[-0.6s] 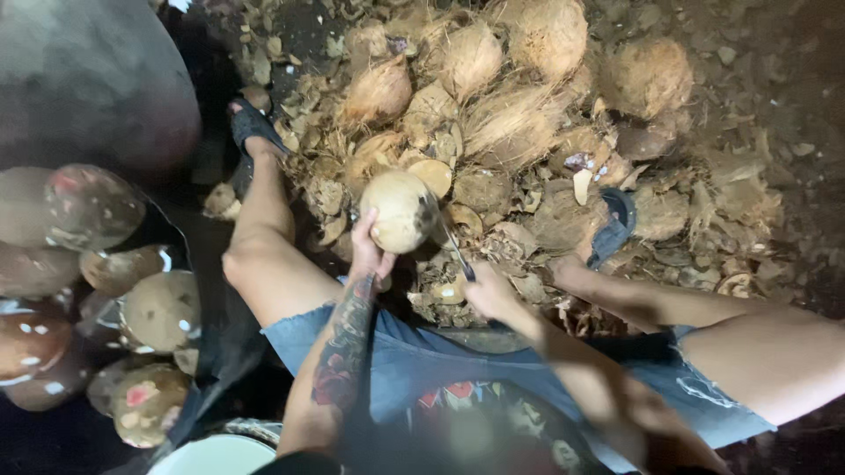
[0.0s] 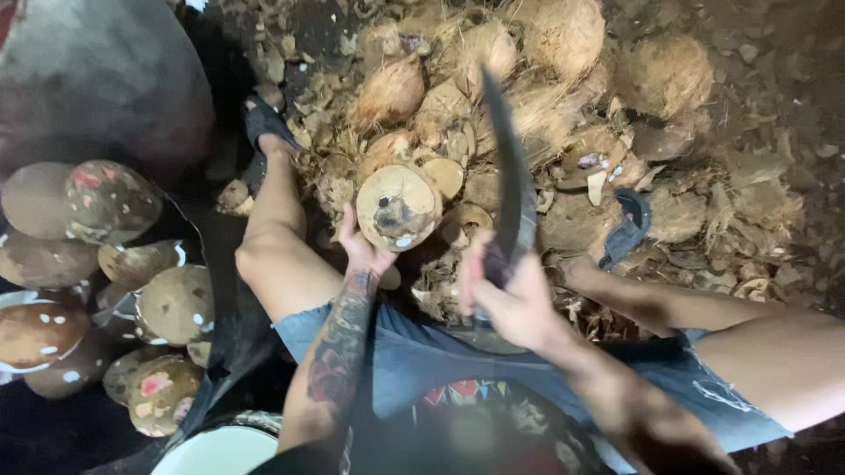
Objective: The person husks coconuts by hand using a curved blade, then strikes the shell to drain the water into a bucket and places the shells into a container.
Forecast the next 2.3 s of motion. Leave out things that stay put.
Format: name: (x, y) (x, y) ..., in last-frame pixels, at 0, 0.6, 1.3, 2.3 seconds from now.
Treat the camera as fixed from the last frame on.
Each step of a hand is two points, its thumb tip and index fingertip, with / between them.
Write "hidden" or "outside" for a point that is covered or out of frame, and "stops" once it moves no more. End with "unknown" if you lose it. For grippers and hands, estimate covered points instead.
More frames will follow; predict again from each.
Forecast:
curved blade knife: (511, 198) (451, 248) (476, 262) (462, 243)
left hand: (350, 203)/(388, 191) (359, 202)/(391, 195) (346, 210)/(389, 188) (368, 198)/(398, 193)
right hand: (463, 291)/(472, 292) (457, 304)/(459, 311) (484, 354)/(483, 342) (472, 296)/(479, 305)

